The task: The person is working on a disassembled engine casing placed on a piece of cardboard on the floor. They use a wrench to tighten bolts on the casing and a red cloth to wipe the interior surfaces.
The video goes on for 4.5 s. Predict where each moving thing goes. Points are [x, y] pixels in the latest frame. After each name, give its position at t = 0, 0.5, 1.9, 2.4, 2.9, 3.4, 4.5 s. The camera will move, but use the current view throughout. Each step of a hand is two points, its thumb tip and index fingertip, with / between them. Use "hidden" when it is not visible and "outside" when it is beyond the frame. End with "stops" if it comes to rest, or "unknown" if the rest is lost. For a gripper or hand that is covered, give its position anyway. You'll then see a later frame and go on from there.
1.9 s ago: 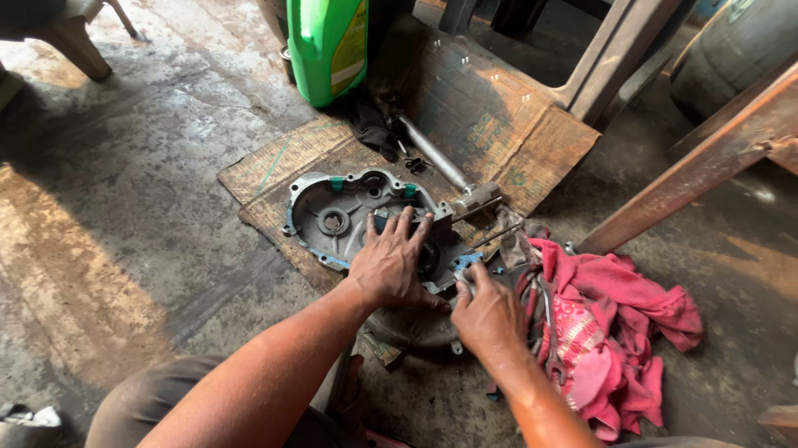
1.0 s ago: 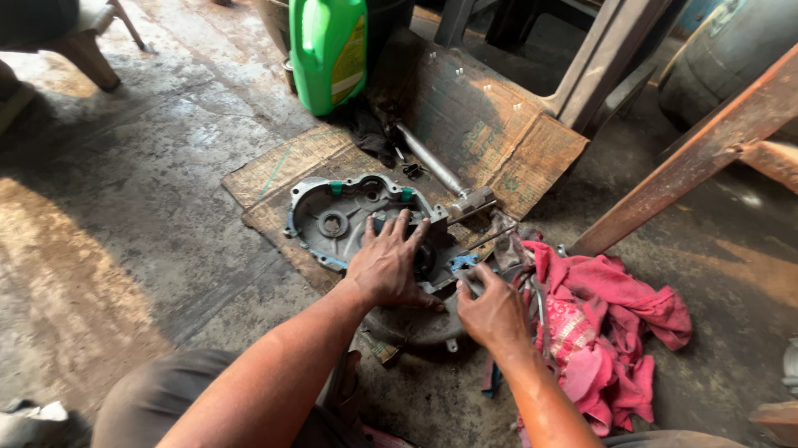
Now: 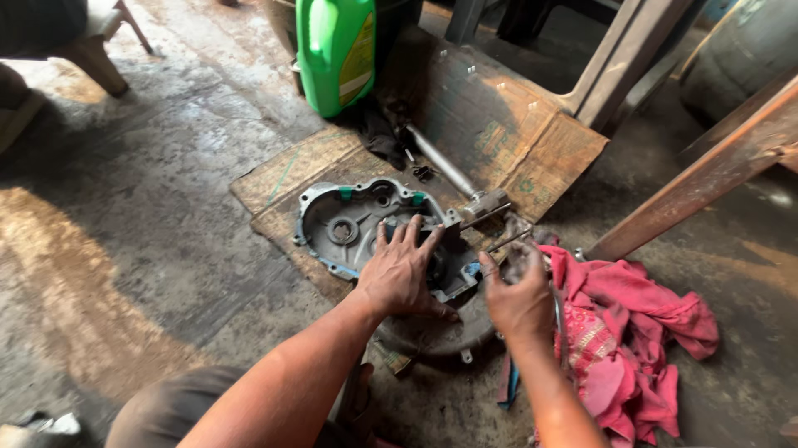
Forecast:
small flat metal scraper: [509, 265] [480, 275] [483, 288] [495, 283] [486, 282] [512, 267] [535, 266]
right hand: [489, 259]/[510, 250] [462, 271]/[475, 267] [472, 281]/[486, 286] [489, 282]/[506, 281] [489, 288]/[493, 281] [503, 267]/[505, 261] [533, 269]/[549, 263]

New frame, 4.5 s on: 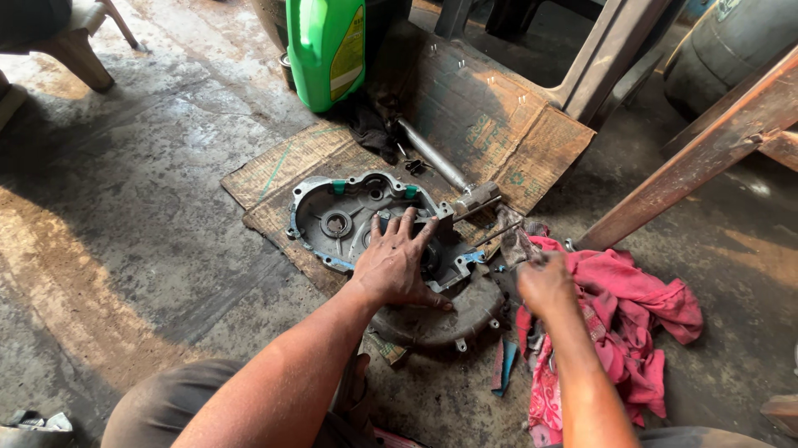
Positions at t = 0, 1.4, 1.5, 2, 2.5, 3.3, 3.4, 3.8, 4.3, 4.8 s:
small flat metal scraper: [529, 255] [499, 248] [498, 250] [506, 246] [507, 247] [495, 272] [492, 270] [482, 270] [507, 243] [470, 262]
left hand: [447, 314]/[432, 215] [464, 295]/[464, 244] [463, 294]/[464, 243] [465, 295]/[463, 244] [464, 295]/[463, 243] [461, 298]/[465, 244] [462, 297]/[465, 244] [460, 296]/[460, 250] stops
right hand: [526, 258]/[542, 252] [485, 260]/[501, 223] [487, 266]/[505, 227] [487, 265]/[503, 231] [499, 255]/[507, 235] [494, 268]/[496, 271] [490, 268]/[492, 269] [482, 267]/[489, 267] [489, 248]/[498, 227] [484, 265]/[485, 248]

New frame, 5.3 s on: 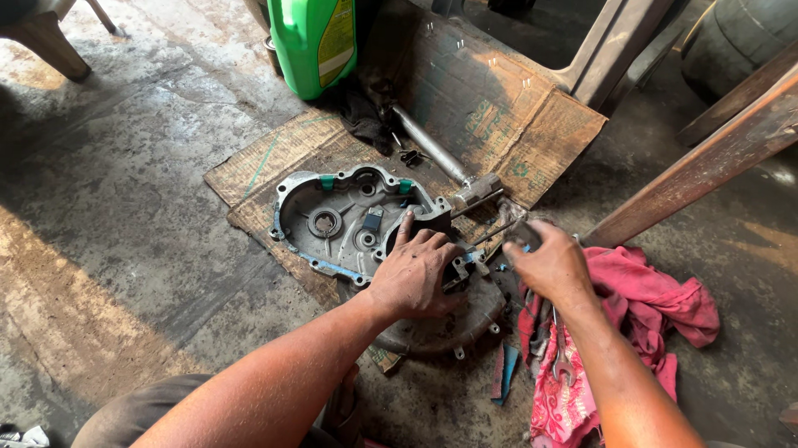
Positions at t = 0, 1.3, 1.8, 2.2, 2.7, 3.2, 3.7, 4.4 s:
small flat metal scraper: [526, 235] [492, 230] [509, 233] [502, 232] [562, 217] [507, 237] [518, 224] [473, 249]
left hand: [461, 301]/[457, 250] [454, 301]/[459, 248] [454, 301]/[459, 248] [452, 300]/[458, 250] [457, 303]/[459, 254] [458, 295]/[460, 250] [461, 289]/[451, 221] [460, 291]/[453, 217]
right hand: [516, 246]/[526, 237] [483, 236]/[500, 223] [484, 251]/[490, 245] [481, 246]/[497, 226] [544, 235]/[558, 225] [503, 244]/[502, 231] [515, 217]/[525, 203] [494, 223]/[495, 211]

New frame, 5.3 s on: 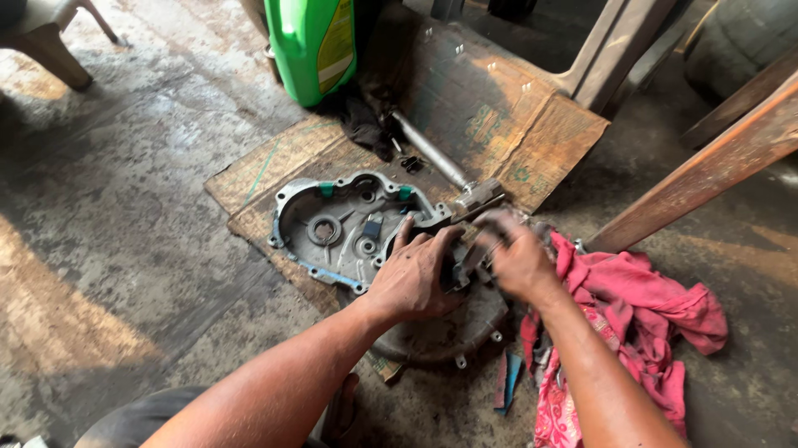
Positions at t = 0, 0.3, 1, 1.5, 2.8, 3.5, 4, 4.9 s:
grey metal engine casing: [387, 264] [387, 261] [383, 261] [379, 261] [374, 252] stops
small flat metal scraper: [479, 250] [495, 242] [480, 283] [502, 287] [484, 237] [485, 255] [484, 240] [476, 256]
left hand: [459, 300]/[459, 227] [456, 294]/[457, 260] [326, 202]/[302, 177] [309, 189]/[298, 190] [426, 310]/[430, 207] [428, 312]/[433, 208] [427, 312]/[433, 207] [429, 308]/[432, 198]
right hand: [482, 235]/[482, 220] [491, 232]/[491, 216] [490, 284]/[497, 277] [481, 304]/[491, 278] [483, 239]/[484, 235] [483, 246]/[483, 244] [482, 245]/[484, 243] [475, 248]/[481, 247]

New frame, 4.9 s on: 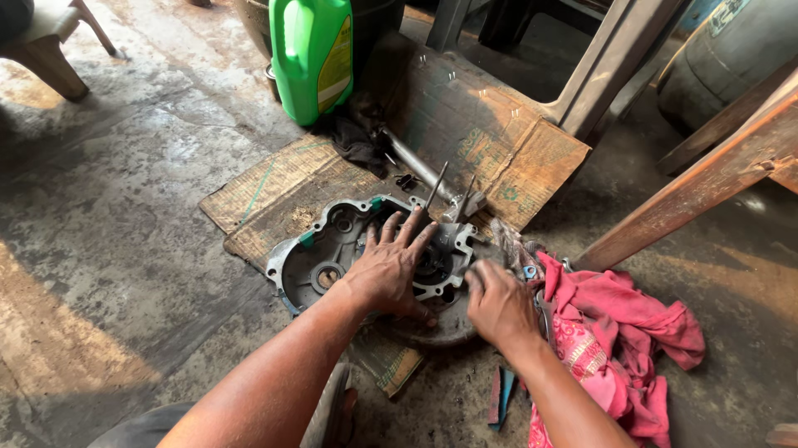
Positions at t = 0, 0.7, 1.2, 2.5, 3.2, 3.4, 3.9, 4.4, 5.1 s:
grey metal engine casing: [380, 271] [387, 273] [391, 269] [439, 263] [425, 263] [406, 269] [391, 282] stops
small flat metal scraper: [474, 276] [524, 262] [529, 279] [521, 250] [522, 256] [510, 251] [425, 336] [383, 381] [520, 318]
left hand: [430, 327]/[432, 220] [410, 227]/[399, 179] [373, 212]/[347, 208] [417, 313]/[403, 330] [375, 242]/[351, 253] [353, 265]/[328, 286] [379, 275]/[372, 255] [390, 277]/[378, 263] [504, 362]/[476, 245]
right hand: [473, 269]/[479, 268] [508, 270]/[542, 282] [497, 281]/[512, 290] [494, 258]/[488, 250] [487, 281]/[514, 259] [479, 271]/[512, 254] [410, 359]/[426, 324] [401, 381]/[395, 375] [515, 322]/[527, 303]

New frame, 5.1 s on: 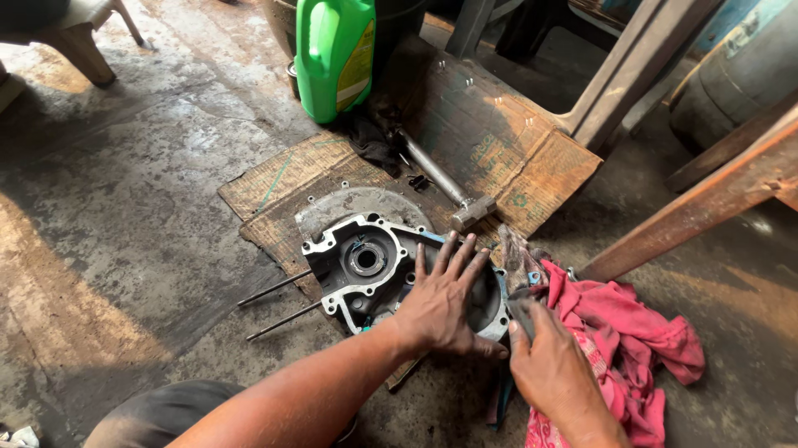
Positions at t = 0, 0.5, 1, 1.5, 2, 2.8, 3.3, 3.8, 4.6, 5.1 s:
small flat metal scraper: [520, 319] [513, 312] [508, 280] [505, 271] [489, 260] [478, 248] [471, 247] [465, 246] [468, 238] [456, 232]
left hand: [502, 361]/[480, 245] [496, 348]/[475, 243] [499, 349]/[476, 242] [501, 351]/[477, 241] [424, 257]/[400, 209] stops
right hand: [515, 323]/[527, 305] [502, 306]/[515, 299] [497, 279]/[515, 273] [492, 271]/[507, 260] [483, 267]/[493, 252] [468, 253]/[475, 239] [465, 253]/[469, 238] [459, 251]/[462, 236] [452, 247]/[463, 229] [463, 236]/[451, 228]

